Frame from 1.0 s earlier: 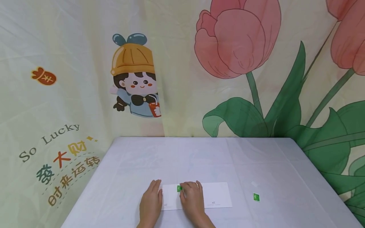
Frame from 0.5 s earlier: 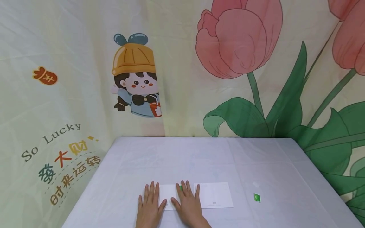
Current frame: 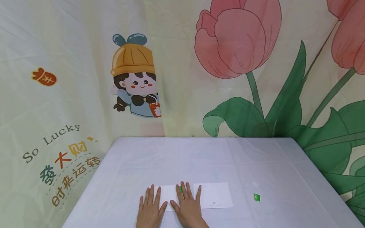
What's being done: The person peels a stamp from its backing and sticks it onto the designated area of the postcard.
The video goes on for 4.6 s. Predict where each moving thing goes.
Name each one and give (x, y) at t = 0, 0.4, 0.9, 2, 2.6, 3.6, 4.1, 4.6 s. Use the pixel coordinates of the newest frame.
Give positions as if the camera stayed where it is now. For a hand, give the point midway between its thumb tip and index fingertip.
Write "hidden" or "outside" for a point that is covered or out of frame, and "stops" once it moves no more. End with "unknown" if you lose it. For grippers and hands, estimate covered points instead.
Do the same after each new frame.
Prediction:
right hand: (165, 190) (165, 191) (166, 188) (199, 177) (237, 184) (245, 196) (244, 199) (244, 199)

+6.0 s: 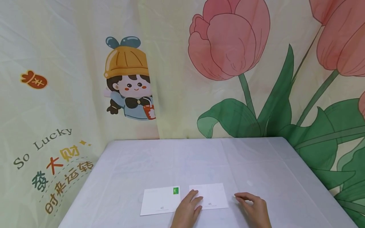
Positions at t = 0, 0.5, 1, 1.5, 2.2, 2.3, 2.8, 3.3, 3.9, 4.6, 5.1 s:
green postage stamp: (235, 199) (220, 198) (211, 198) (208, 201) stops
right hand: (225, 194) (213, 190) (204, 188) (199, 190) (198, 192) (198, 192) (198, 191) (199, 190) (197, 192) (196, 195) (196, 195)

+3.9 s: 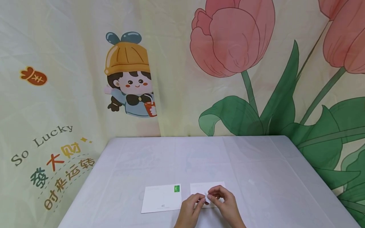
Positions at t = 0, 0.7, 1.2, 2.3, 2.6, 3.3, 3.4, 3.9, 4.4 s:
translucent stamp backing: hidden hidden hidden hidden (209, 196) (219, 189) (223, 188) (244, 186) (256, 191)
right hand: (199, 191) (197, 193) (197, 193) (196, 192) (198, 191) (211, 183) (214, 182) (236, 180) (247, 187)

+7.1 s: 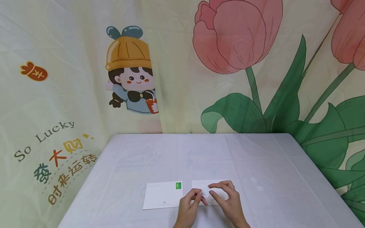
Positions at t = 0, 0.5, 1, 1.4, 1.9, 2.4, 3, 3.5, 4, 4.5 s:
green postage stamp: (205, 191) (206, 192) (203, 193) (203, 196) (211, 186) (225, 178) (224, 183) stops
left hand: (194, 191) (195, 191) (189, 189) (190, 188) (199, 178) (212, 171) (211, 176) stops
right hand: (200, 186) (200, 187) (196, 193) (196, 196) (205, 185) (218, 178) (218, 184) stops

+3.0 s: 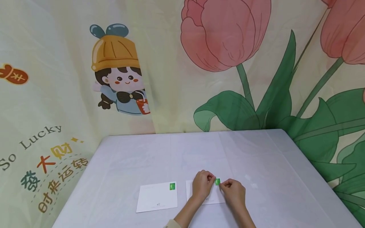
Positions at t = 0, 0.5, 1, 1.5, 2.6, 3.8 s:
left hand: (204, 175) (204, 177) (204, 177) (204, 177) (202, 173) (190, 192)
right hand: (211, 183) (211, 183) (211, 183) (212, 183) (212, 183) (201, 183)

